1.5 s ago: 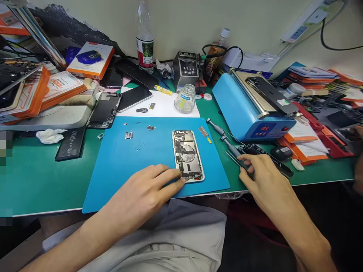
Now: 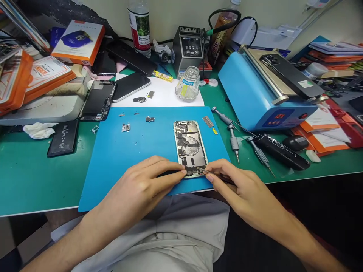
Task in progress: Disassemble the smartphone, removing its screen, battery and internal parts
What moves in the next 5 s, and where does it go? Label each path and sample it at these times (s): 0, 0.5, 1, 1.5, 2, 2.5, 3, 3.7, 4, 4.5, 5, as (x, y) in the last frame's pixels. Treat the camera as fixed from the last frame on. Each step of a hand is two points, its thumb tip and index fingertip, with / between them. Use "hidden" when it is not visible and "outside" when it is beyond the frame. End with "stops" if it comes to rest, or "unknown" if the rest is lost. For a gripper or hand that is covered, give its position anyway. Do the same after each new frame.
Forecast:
opened white smartphone chassis: (191, 149) (195, 150) (195, 144) (193, 144) (193, 143) (191, 141) stops
metal tweezers: (216, 175) (256, 136) (257, 147) (258, 160) stops
gray precision screwdriver: (260, 155) (262, 155) (264, 155) (265, 155) (299, 141) (211, 148) (205, 148) (198, 159) stops
left hand: (177, 181)/(188, 174) (170, 180)/(193, 172) (181, 168)/(194, 162) (182, 168)/(193, 162) (183, 167)/(193, 161) stops
right hand: (206, 174)/(203, 177) (255, 138)/(253, 133) (222, 114)/(222, 119) (273, 150)/(266, 152) (284, 136)/(329, 111) (199, 154)/(211, 134) (196, 155)/(208, 132) (193, 161)/(195, 149) (194, 162)/(200, 145) (199, 162)/(202, 146) (199, 162)/(199, 148)

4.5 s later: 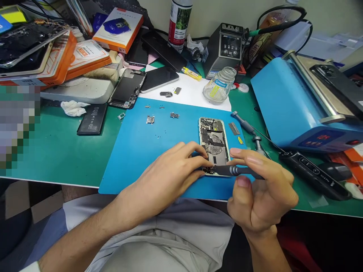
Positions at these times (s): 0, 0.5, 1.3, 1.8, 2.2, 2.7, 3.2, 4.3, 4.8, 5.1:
opened white smartphone chassis: (214, 146) (215, 147) (215, 146) (216, 147) (217, 148) (217, 148) (218, 148) (219, 149) (219, 148) (222, 149)
gray precision screwdriver: (233, 171) (232, 170) (236, 170) (260, 167) (257, 167) (252, 166) (249, 172) (269, 169) (253, 176) (259, 177)
left hand: (206, 170)/(213, 167) (206, 172)/(213, 168) (205, 170)/(213, 167) (208, 173)/(211, 168) (204, 164)/(206, 169) (204, 164)/(205, 169) (203, 159)/(202, 166) (208, 154)/(206, 163) (210, 153)/(198, 170) (207, 145)/(200, 160)
right hand: (228, 172)/(244, 157) (227, 172)/(242, 159) (230, 175)/(254, 154) (232, 167)/(293, 151) (233, 167)/(279, 144) (231, 166)/(271, 143) (230, 175)/(260, 158) (247, 166)/(292, 150) (230, 170)/(260, 161) (238, 174)/(272, 161)

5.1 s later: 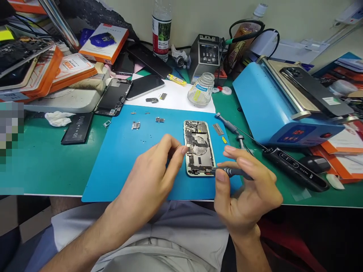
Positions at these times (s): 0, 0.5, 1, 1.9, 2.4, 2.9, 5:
gray precision screwdriver: (231, 172) (230, 169) (231, 170) (247, 161) (240, 163) (239, 164) (261, 160)
left hand: (185, 146)/(180, 160) (191, 150)/(185, 160) (202, 162)/(204, 165) (197, 157)/(196, 165) (198, 153)/(197, 162) (202, 162)/(198, 166) (159, 127)/(159, 129)
right hand: (217, 171)/(237, 155) (215, 171)/(235, 155) (222, 174)/(242, 152) (235, 159)/(266, 141) (225, 165)/(254, 143) (234, 162)/(254, 139) (257, 160)/(288, 144)

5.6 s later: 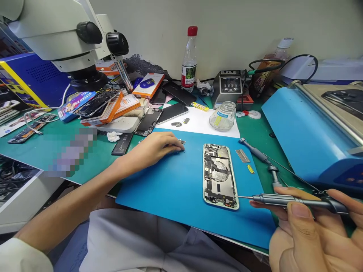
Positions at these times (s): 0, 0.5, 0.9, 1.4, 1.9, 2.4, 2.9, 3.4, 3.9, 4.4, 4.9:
opened white smartphone chassis: (220, 175) (220, 175) (219, 184) (198, 189) (196, 192) (202, 202) (203, 198) (195, 195) (194, 195) (198, 195) (210, 199)
gray precision screwdriver: (294, 202) (350, 236) (311, 204) (310, 205) stops
gray precision screwdriver: (276, 181) (276, 181) (276, 181) (283, 190) (315, 184) (312, 201) (231, 167) (210, 162) (200, 169) (211, 167) (283, 182)
left hand: (181, 148)/(184, 151) (230, 201)/(214, 157) (219, 202)/(227, 166) (179, 199)/(188, 159) (178, 203)/(187, 162) (181, 209)/(197, 181) (193, 215)/(201, 187) (194, 212)/(197, 187) (194, 212)/(196, 187) (191, 186)/(195, 179) (204, 184)/(208, 184)
right hand: (284, 196)/(334, 184) outside (319, 206)/(303, 183) (271, 187)/(281, 184) (302, 190)/(302, 179) (293, 200)/(315, 184) (224, 172)/(247, 149) (202, 167)/(212, 140) (200, 175)/(198, 149) (211, 176)/(213, 148) (263, 178)/(297, 158)

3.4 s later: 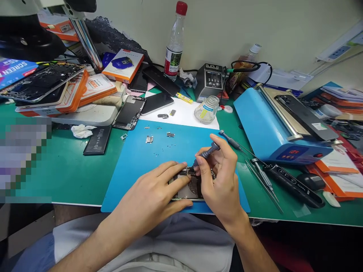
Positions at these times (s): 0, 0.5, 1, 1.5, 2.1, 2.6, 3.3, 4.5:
opened white smartphone chassis: (189, 184) (187, 184) (193, 184) (203, 186) (204, 186) (204, 186) (205, 187) (207, 185)
gray precision screwdriver: (205, 154) (197, 162) (206, 160) (268, 168) (246, 164) (243, 168) (254, 168) (251, 183)
left hand: (190, 200)/(190, 177) (191, 200)/(190, 178) (187, 177)/(189, 170) (198, 174)/(201, 173) (206, 175)/(204, 175) (206, 174)/(203, 176) (213, 173)/(211, 175) (210, 173)/(205, 178)
right hand: (198, 159)/(210, 134) (196, 167)/(201, 144) (207, 166)/(215, 143) (247, 164)/(275, 148) (231, 164)/(250, 145) (233, 170)/(245, 151) (232, 169)/(259, 151) (229, 183)/(256, 166)

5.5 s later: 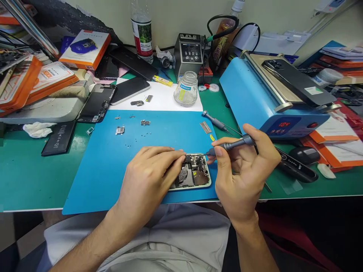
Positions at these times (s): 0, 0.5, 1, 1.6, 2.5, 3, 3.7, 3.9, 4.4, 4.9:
gray precision screwdriver: (229, 146) (226, 153) (223, 169) (238, 140) (252, 139) (254, 139) (255, 139) (254, 139) (255, 139) (252, 139)
left hand: (182, 159)/(183, 157) (180, 159)/(183, 163) (178, 160)/(179, 165) (182, 159)/(185, 160) (162, 115)/(168, 119) (163, 116)/(166, 116) (168, 121)/(167, 118) (168, 121)/(167, 118) (165, 114)/(167, 117) (179, 147)/(177, 139)
right hand: (215, 149)/(238, 126) (212, 156)/(235, 133) (204, 163)/(202, 161) (230, 142)/(239, 117) (241, 140)/(256, 120) (242, 140)/(258, 120) (244, 140)/(259, 119) (244, 141)/(258, 120) (244, 140)/(258, 120) (236, 140)/(253, 119)

